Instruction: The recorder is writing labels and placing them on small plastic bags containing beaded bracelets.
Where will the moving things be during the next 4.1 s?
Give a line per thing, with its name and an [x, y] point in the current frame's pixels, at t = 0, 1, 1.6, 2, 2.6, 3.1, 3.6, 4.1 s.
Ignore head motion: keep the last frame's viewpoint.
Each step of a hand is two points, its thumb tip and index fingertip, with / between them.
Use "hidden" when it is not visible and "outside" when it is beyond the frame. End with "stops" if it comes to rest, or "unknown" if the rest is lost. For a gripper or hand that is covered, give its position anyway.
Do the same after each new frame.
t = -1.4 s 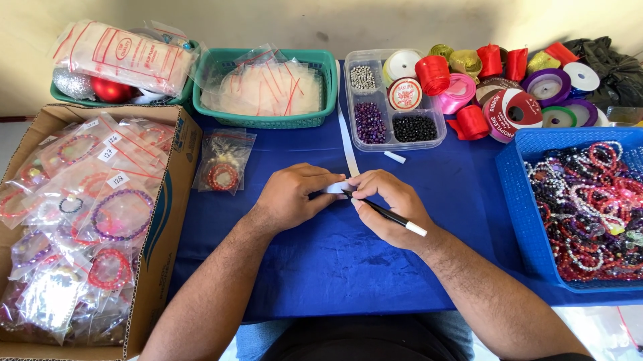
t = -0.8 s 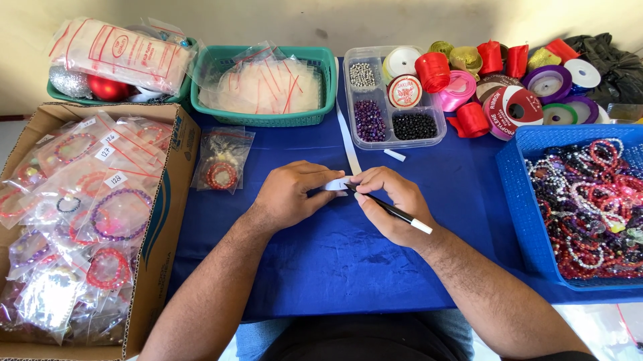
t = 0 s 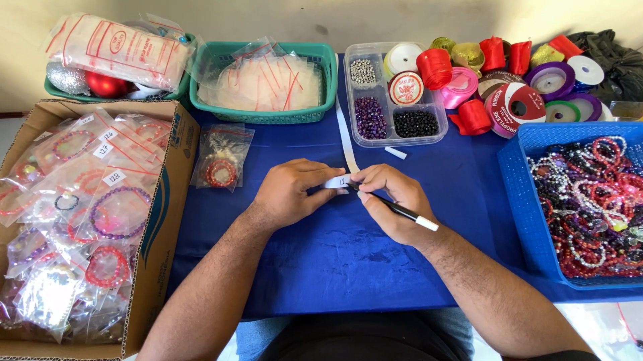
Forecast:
black marker pen with white end: [395, 207] [397, 206] [453, 156] [431, 179] [437, 170] stops
right hand: [363, 196]/[366, 192] [367, 195]/[369, 190] [449, 139]/[459, 123] [446, 171]/[451, 155] [343, 190]/[349, 169] [344, 185]/[348, 165] [347, 182]/[352, 167] [352, 180]/[356, 172]

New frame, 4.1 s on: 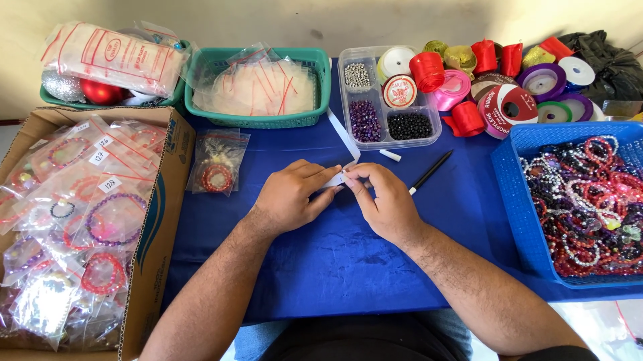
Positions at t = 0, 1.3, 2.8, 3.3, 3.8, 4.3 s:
roll of white label tape: [331, 182] [325, 168] stops
small clear bag with red bead bracelet: [217, 166] [225, 154] [329, 214] [330, 213] [330, 214] [322, 199]
small white numbered label sticker: [343, 175] [352, 175] [339, 192] [339, 190] [339, 191] hidden
left hand: [334, 194]/[337, 167] [246, 154]/[225, 144] [329, 186]/[339, 193] [331, 194]/[335, 196] [332, 193]/[336, 196] [318, 174]/[319, 179]
right hand: [348, 182]/[351, 175] [350, 180]/[357, 164] [347, 192]/[349, 188] [349, 190]/[351, 175] [349, 191]/[353, 172] [360, 178]/[365, 165]

